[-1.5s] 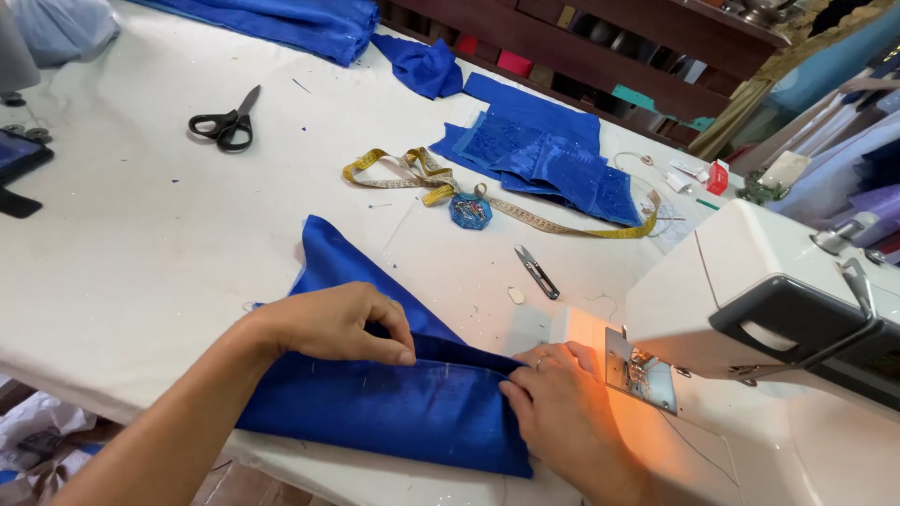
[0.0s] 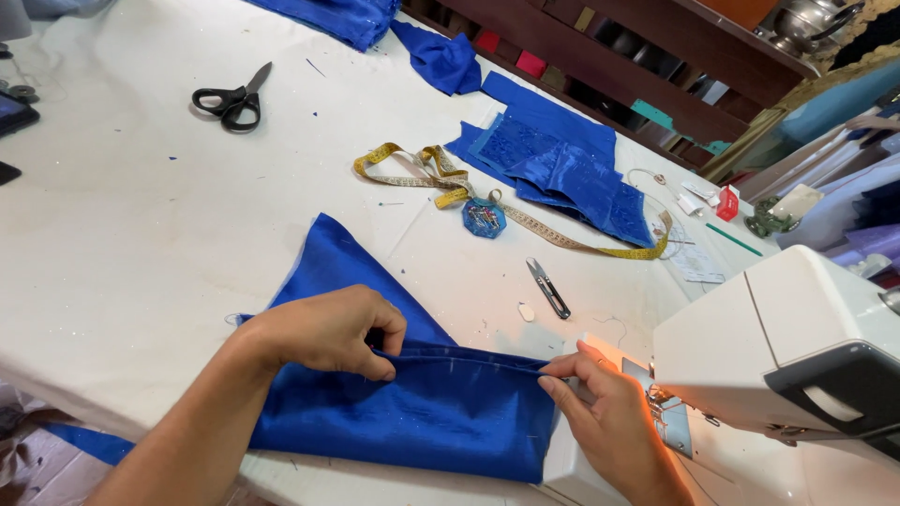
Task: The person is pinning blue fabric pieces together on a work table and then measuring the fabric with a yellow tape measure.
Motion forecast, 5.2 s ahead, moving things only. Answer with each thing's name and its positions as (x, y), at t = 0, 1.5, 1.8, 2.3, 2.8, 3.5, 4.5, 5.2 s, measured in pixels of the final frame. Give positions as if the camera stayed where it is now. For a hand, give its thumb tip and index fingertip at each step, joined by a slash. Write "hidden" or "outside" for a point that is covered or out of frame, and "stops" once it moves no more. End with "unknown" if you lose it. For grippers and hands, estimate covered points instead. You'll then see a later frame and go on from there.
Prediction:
left hand: (386, 374)/(374, 365) (384, 376)/(371, 364) (382, 374)/(370, 360) (381, 374)/(371, 358) (380, 375)/(370, 358) (381, 377)/(371, 358) (396, 364)/(378, 362) (342, 376)/(335, 358)
right hand: (545, 379)/(541, 380) (547, 379)/(548, 359) (547, 380)/(548, 364) stops

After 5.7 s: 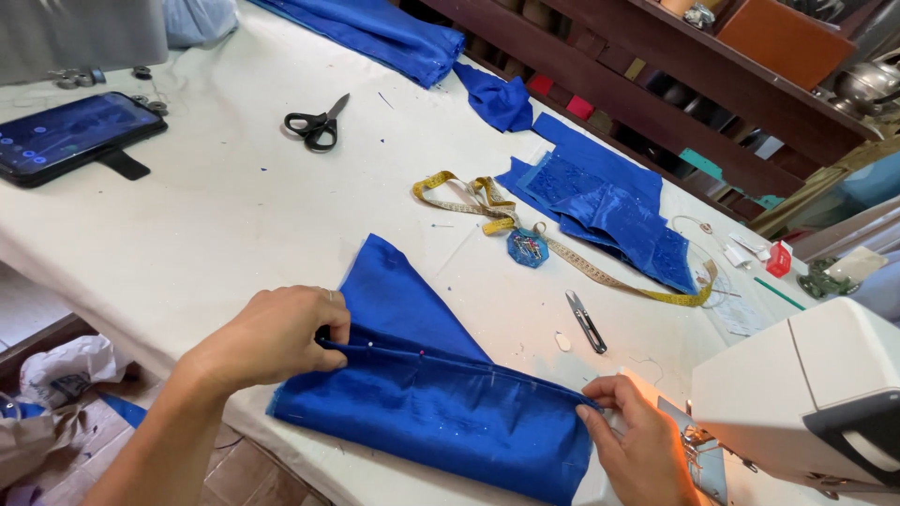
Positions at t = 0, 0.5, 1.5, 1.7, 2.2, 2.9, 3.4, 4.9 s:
left hand: (337, 361)/(324, 354) (324, 371)/(326, 369) (325, 342)/(295, 352) (326, 341)/(312, 345) (322, 343)/(303, 343) (289, 382)/(282, 365) (316, 344)/(292, 338) (311, 330)/(312, 307)
right hand: (584, 407)/(584, 393) (587, 409)/(578, 393) (595, 412)/(585, 405) (592, 412)/(586, 405) (592, 417)/(579, 413) (600, 420)/(579, 420) (598, 418)/(580, 414) (588, 408)/(572, 389)

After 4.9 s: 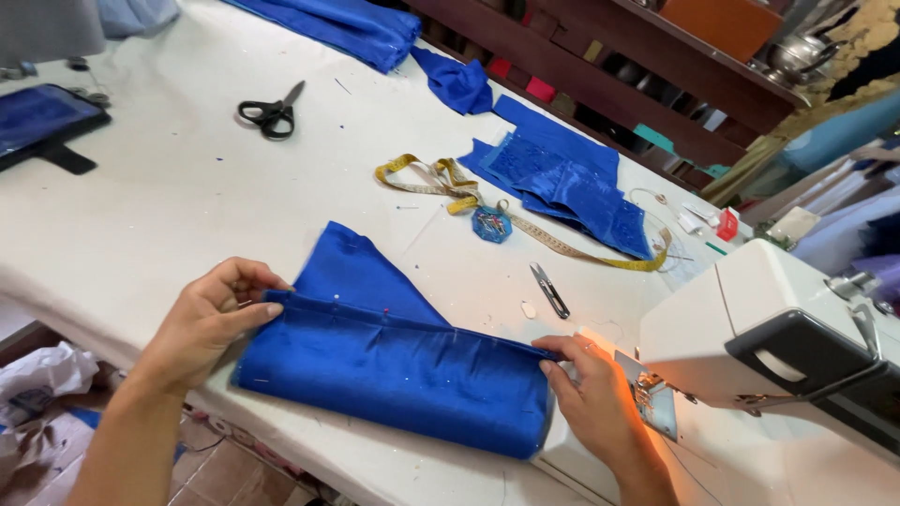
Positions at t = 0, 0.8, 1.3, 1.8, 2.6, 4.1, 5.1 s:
pinned blue satin garment panel: (387, 349) (354, 358) (352, 357) (354, 353) (352, 357) (361, 338) (368, 312)
left hand: (278, 310)/(277, 288) (292, 338)/(305, 277) (293, 328)/(300, 270) (295, 326)/(301, 282) (292, 328)/(300, 288) (302, 331)/(296, 292) (302, 332)/(308, 283)
right hand: (547, 362)/(533, 347) (378, 329)/(376, 329) (393, 307)/(386, 325) (379, 332)/(388, 326) (426, 291)/(422, 296) (361, 210)/(362, 219) (441, 197)/(427, 188)

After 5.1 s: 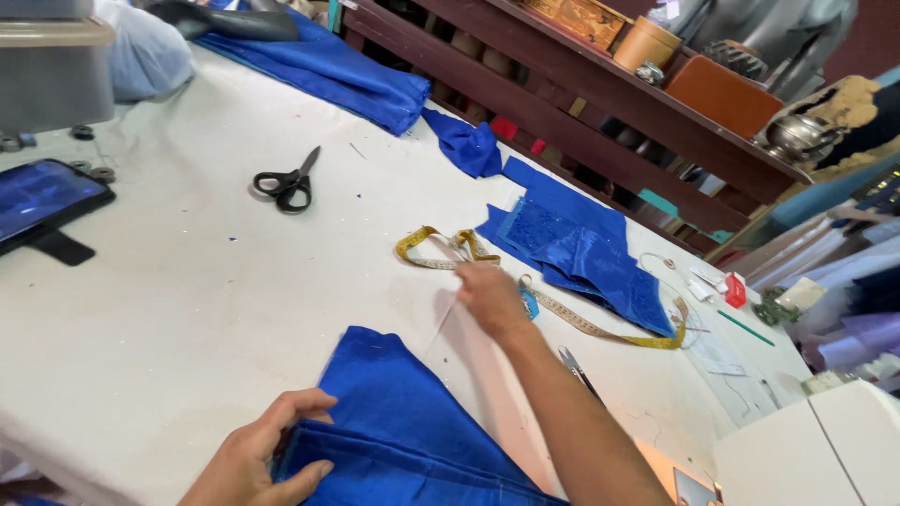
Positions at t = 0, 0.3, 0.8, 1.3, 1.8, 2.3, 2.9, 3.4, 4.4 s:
pinned blue satin garment panel: (401, 439) (395, 449) outside outside outside outside outside outside outside
blue octagonal pin dish: (527, 302) (509, 305) (508, 342) stops
left hand: (325, 468)/(332, 404) (326, 468)/(337, 403) (332, 481)/(351, 425) outside outside outside (328, 481)/(337, 494) (348, 485)/(351, 504) outside
right hand: (469, 284)/(453, 273) (511, 306)/(513, 324) (469, 439)/(462, 433) outside outside outside outside outside outside

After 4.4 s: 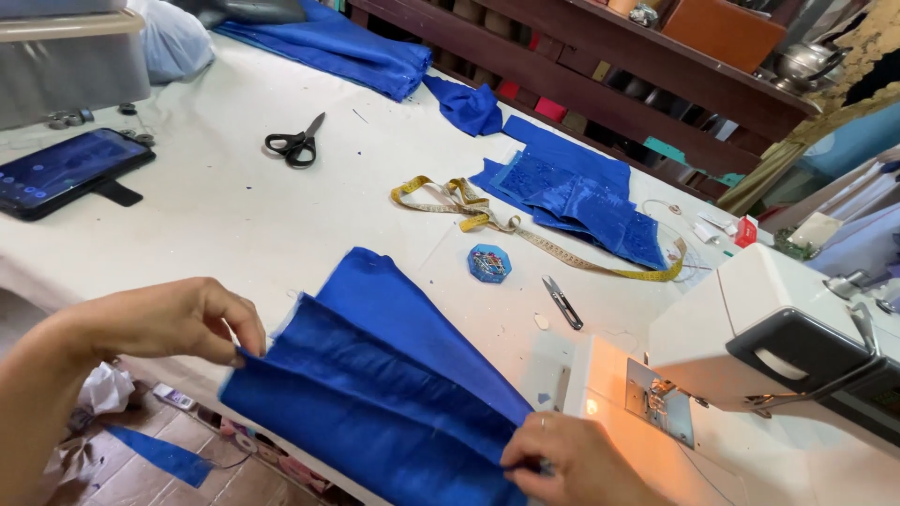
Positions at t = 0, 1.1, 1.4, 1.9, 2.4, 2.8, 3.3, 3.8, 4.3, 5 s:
pinned blue satin garment panel: (382, 387) (372, 388) (340, 290) (337, 305) (358, 300) (348, 297) (338, 303) (348, 292) (305, 186) (343, 236)
left hand: (242, 363)/(254, 366) (214, 340)/(239, 347) (238, 164)/(249, 148) (218, 184)/(223, 199) (289, 171)/(281, 194) (283, 171)/(282, 184) (280, 178)/(272, 179) (252, 263)/(281, 263) (292, 222)/(305, 215) (237, 164)/(240, 172)
right hand: (510, 472)/(507, 466) (438, 361)/(445, 365) (438, 281)/(441, 296) (403, 310)/(415, 305) (437, 382)/(430, 370) (428, 363)/(427, 357) (431, 316)/(431, 302) (415, 269)/(418, 276) (356, 78)/(335, 77) (491, 255)/(499, 256)

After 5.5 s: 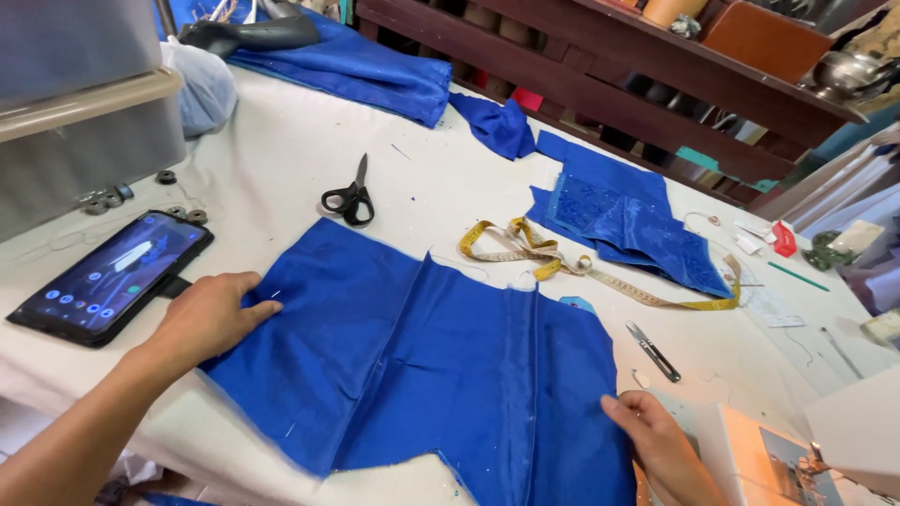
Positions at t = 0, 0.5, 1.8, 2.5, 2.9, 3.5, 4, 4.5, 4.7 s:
left hand: (281, 304)/(260, 305) (291, 278)/(264, 296) (260, 290)/(236, 288) (251, 472)/(324, 369) (224, 389)/(270, 353) (226, 363)/(250, 365) (253, 482)/(299, 387) (264, 399)/(300, 428) (251, 412)/(300, 429)
right hand: (609, 392)/(608, 405) (587, 368)/(560, 378) (622, 402)/(642, 418) outside/(566, 482) outside/(592, 487) (618, 503)/(606, 495) outside/(572, 484) outside (614, 492)/(619, 503)

